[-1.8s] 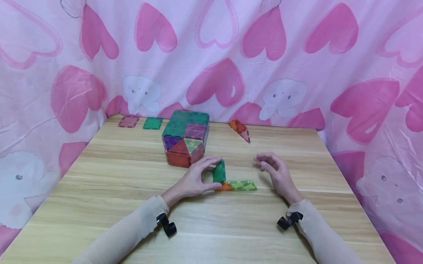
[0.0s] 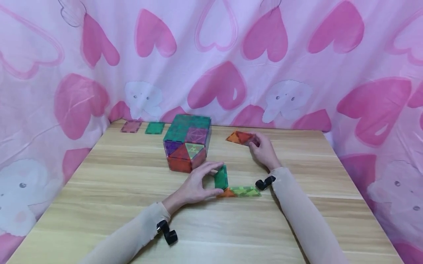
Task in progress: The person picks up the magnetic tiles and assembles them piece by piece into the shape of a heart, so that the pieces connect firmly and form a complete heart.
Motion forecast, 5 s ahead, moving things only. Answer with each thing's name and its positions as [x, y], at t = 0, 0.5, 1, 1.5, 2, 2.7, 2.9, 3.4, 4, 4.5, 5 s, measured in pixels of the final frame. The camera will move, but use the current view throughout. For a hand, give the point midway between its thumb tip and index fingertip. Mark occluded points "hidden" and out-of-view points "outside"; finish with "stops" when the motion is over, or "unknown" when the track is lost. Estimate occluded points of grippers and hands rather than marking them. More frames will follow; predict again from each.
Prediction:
orange, red and pink triangle tile strip: [242, 138] [242, 164] [239, 172] stops
green square tile: [155, 128] [155, 128] [155, 128] [155, 128] [155, 128] [155, 128] [154, 128] [151, 140] [153, 142] [153, 117] [214, 140]
left hand: [224, 178] [223, 178] [224, 178] [223, 171] [156, 120] [152, 138] [154, 139] [152, 142] [148, 143] [148, 119] [207, 141]
right hand: [250, 139] [248, 165] [245, 171] [246, 169] [246, 171] [252, 170] [256, 175] [255, 177] [252, 179] stops

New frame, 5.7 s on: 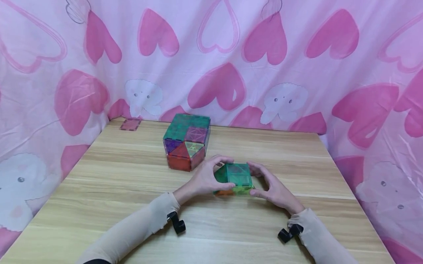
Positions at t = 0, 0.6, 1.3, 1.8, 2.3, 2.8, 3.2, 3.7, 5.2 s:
pink square tile: [130, 125] [130, 125] [130, 125] [130, 125] [130, 125] [131, 124] [138, 129] [146, 134] [242, 161]
left hand: [235, 173] [235, 173] [216, 141] [161, 108] [134, 124] [138, 131] [140, 136] [141, 137] [239, 156]

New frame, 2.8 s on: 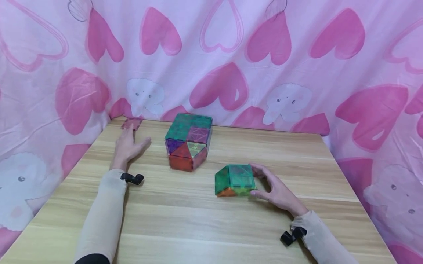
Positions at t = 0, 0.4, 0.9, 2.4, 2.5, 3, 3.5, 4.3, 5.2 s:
green square tile: [241, 175] [241, 175] [241, 175] [241, 175] [241, 175] [241, 175] [241, 175] [241, 177] [243, 190]
pink square tile: [132, 124] [139, 129] [147, 134] [246, 163] [251, 167] [257, 178] [257, 179] [256, 179] hidden
left hand: [140, 130] [141, 136] [142, 137] [242, 157] [249, 163] [261, 176] [255, 175] [225, 182] [228, 169]

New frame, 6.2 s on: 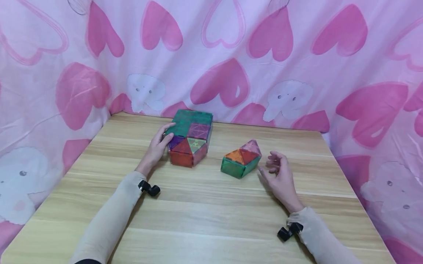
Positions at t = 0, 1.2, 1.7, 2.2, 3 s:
orange, red and pink triangle tile strip: [245, 154] [226, 135] [229, 132] [224, 122] [211, 123]
green square tile: [232, 169] [223, 153] [233, 146] [234, 132] hidden
large multicolored magnetic tile assembly: [190, 137] [196, 143] [203, 147] [208, 144] [229, 148]
left hand: [173, 127] [180, 134] [174, 134] [187, 144] [209, 166]
right hand: [266, 161] [234, 147] [238, 147] [242, 142] [268, 139]

